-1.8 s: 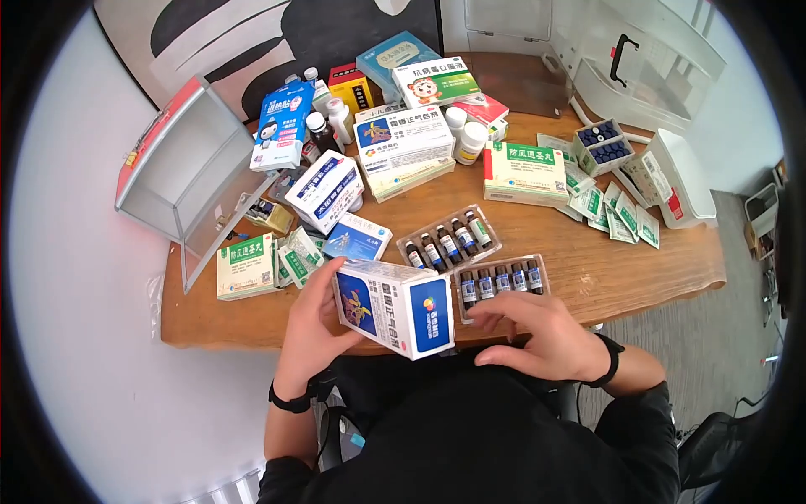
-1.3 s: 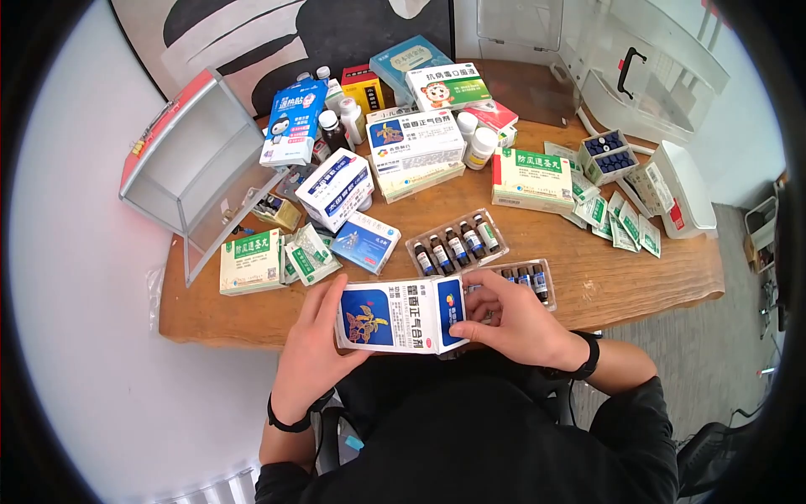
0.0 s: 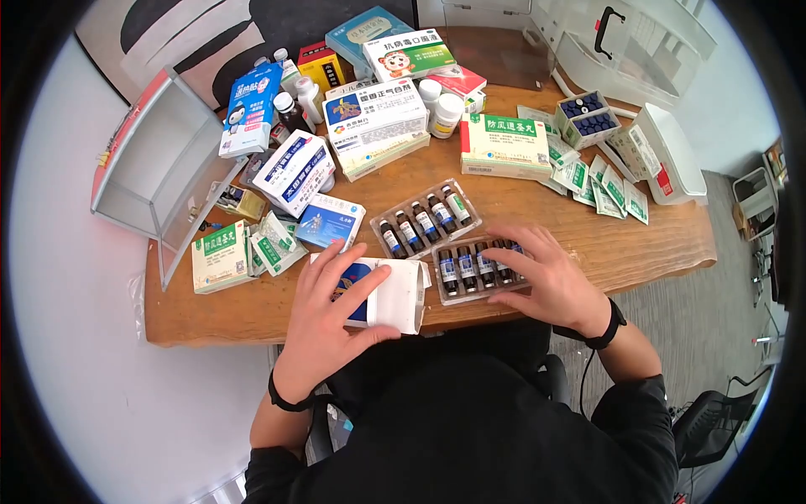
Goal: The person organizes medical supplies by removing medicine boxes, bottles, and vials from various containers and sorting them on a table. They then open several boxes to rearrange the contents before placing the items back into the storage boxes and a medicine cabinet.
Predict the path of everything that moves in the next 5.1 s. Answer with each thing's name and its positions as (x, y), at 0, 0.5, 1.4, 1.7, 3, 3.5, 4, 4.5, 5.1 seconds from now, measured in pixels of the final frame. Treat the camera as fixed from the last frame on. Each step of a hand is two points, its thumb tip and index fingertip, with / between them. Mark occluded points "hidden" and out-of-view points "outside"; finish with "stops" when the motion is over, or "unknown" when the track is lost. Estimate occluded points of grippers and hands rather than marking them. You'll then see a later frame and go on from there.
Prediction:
white and blue medicine box with plant picture: (371, 295) (377, 312) (398, 299) (394, 303) (397, 291) stops
clear tray of blue-labelled vials: (481, 268) (480, 269) (534, 246) (534, 246) (534, 246) (514, 254) (494, 288) (472, 285) (460, 284)
left hand: (388, 325)/(386, 271) (386, 352)/(389, 291) (413, 339)/(418, 282) (407, 344)/(412, 289) (415, 332)/(411, 274) stops
right hand: (497, 298)/(487, 253) (495, 299)/(482, 253) (462, 291)/(446, 261) (461, 271)/(449, 254) (485, 347)/(465, 339) (529, 285)/(525, 229) (517, 308)/(508, 258) (483, 315)/(469, 260) (485, 296)/(475, 262)

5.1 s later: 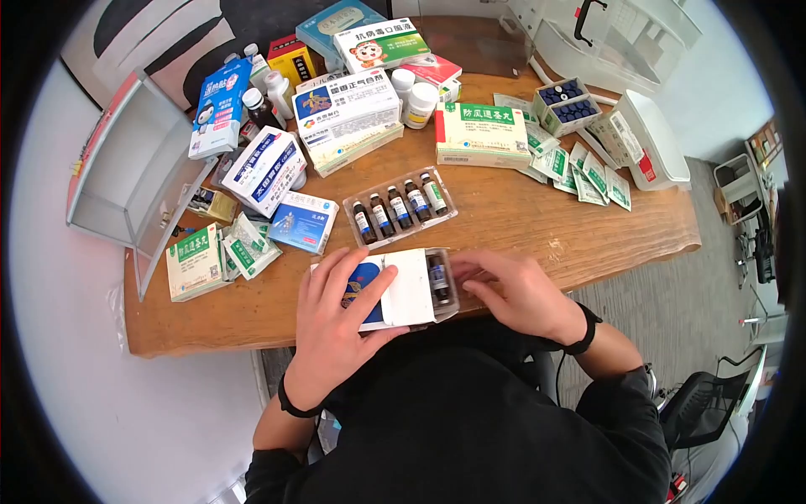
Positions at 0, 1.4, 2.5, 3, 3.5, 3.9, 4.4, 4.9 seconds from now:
clear tray of vials, one with a green label: (401, 207) (501, 286) (491, 261) (487, 263) (480, 280) (479, 274) (457, 279) (451, 280)
right hand: (467, 290)/(455, 256) (538, 302)/(508, 247) (527, 280)/(500, 222) (516, 291)/(504, 230) (514, 300)/(489, 244) (510, 292)/(484, 236) (475, 309)/(456, 242) (486, 305)/(486, 263)

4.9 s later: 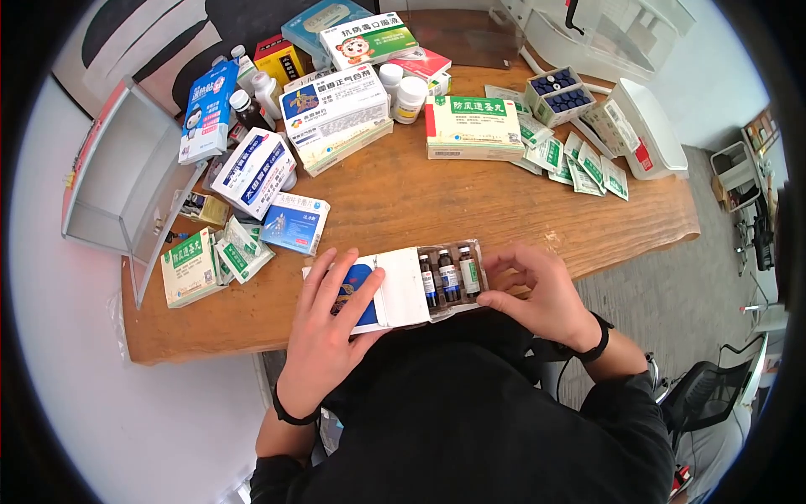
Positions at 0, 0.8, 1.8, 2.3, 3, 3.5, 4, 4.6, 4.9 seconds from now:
white and blue medicine box with plant picture: (370, 291) (376, 291) (382, 280) (378, 279) (376, 285) (372, 283) (366, 278) (368, 276) (378, 266)
left hand: (380, 329)/(379, 275) (377, 331)/(319, 262) (366, 318)/(312, 258) (366, 320)/(312, 244) (365, 316)/(311, 261) (364, 312)/(306, 263) (358, 309)/(303, 263) (362, 313)/(304, 261) (370, 309)/(311, 253)
right hand: (481, 302)/(481, 258) (458, 306)/(453, 248) (487, 263)/(490, 237) (441, 281)/(435, 249) (424, 276)/(421, 229) (424, 276)/(422, 222) (414, 270)/(407, 222) (423, 274)/(418, 231) (430, 277)/(428, 217)

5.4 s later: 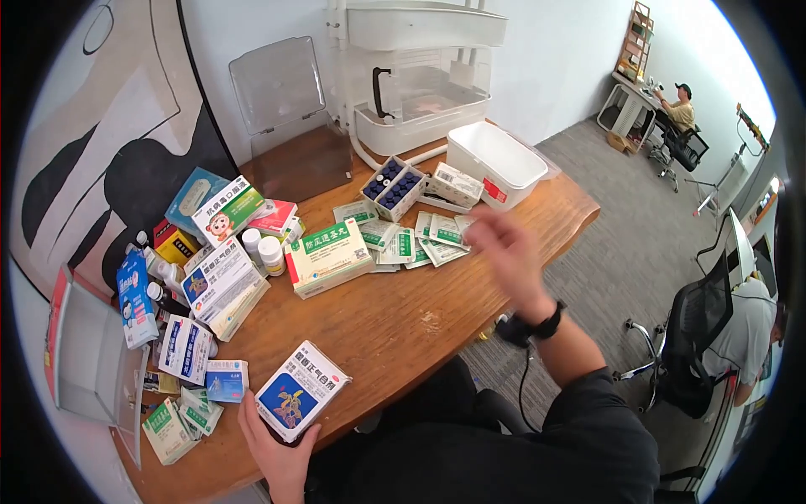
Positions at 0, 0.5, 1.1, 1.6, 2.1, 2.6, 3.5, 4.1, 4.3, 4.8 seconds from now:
white and blue medicine box with plant picture: (301, 392) (305, 389) (306, 389) (308, 388) (309, 387) (305, 387) (269, 338) (239, 329) (246, 330) (246, 330)
white plastic storage box with red latch: (496, 165) (496, 165) (497, 164) (498, 166) (525, 178) (521, 181) stops
green and cream medicine box: (329, 257) (329, 257) (329, 257) (329, 257) (329, 257) (329, 257) (329, 257) (329, 257) (335, 255) (357, 291)
right hand: (475, 228)/(469, 213) (544, 149)/(542, 177) (542, 154)/(534, 185) (542, 159)/(533, 169) (569, 180)/(556, 187) (567, 180)/(552, 189) (491, 281)/(490, 276) (450, 297)/(449, 292) (449, 297)/(451, 291) (449, 301)/(454, 285)

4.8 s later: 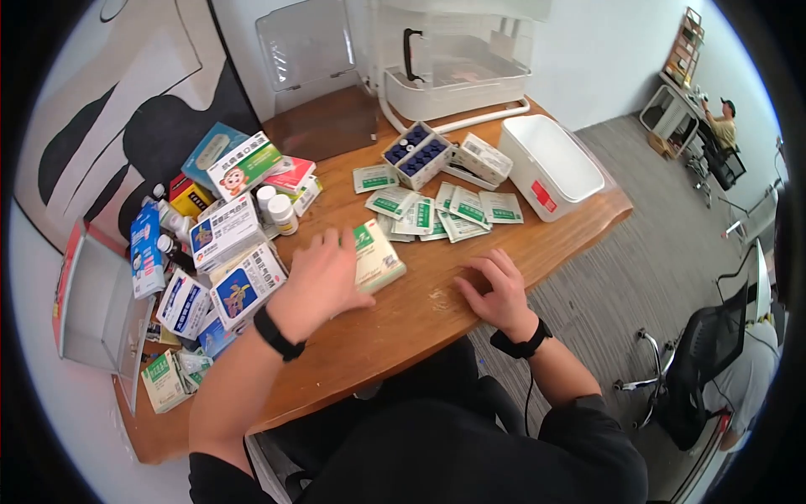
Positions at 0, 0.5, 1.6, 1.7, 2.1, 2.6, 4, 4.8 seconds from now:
green and cream medicine box: (368, 258) (335, 342) (336, 345) (336, 345) (335, 345) (335, 345) (334, 346) (343, 350)
bunch of green and white sachets: (479, 209) (467, 211) (481, 229) (480, 230) (464, 225) (466, 195) (464, 220) (469, 225)
left hand: (365, 304)/(343, 231) (340, 384)/(325, 310) (336, 387)/(319, 317) (336, 385)/(319, 317) (336, 388)/(319, 315) (336, 386)/(319, 316) (337, 388)/(318, 318) (344, 382)/(297, 309)
right hand: (460, 281)/(468, 265) (467, 245)/(485, 196) (484, 258)/(468, 212) (482, 259)/(470, 212) (457, 247)/(462, 207) (475, 198)/(474, 186) (476, 237)/(460, 209) (467, 242)/(473, 226)

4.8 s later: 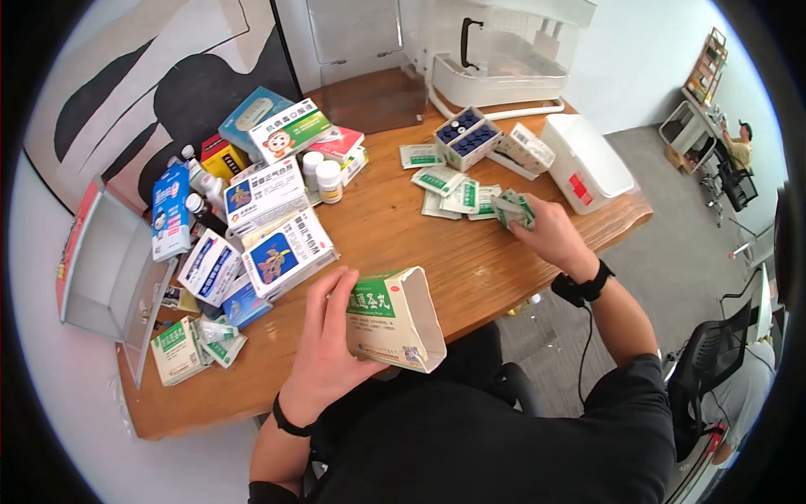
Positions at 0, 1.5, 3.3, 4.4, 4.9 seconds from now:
green and cream medicine box: (390, 321) (390, 299) hidden (374, 294) (378, 295)
bunch of green and white sachets: (513, 209) (427, 270) hidden hidden hidden
bunch of green and white sachets: (457, 193) (457, 193) (467, 201) (429, 165) (466, 192)
left hand: (390, 354)/(355, 272) (394, 329)/(347, 265) unknown
right hand: (513, 224)/(518, 210) (417, 278)/(418, 246) (478, 201)/(481, 197) (439, 183)/(435, 177) (482, 198)/(480, 192)

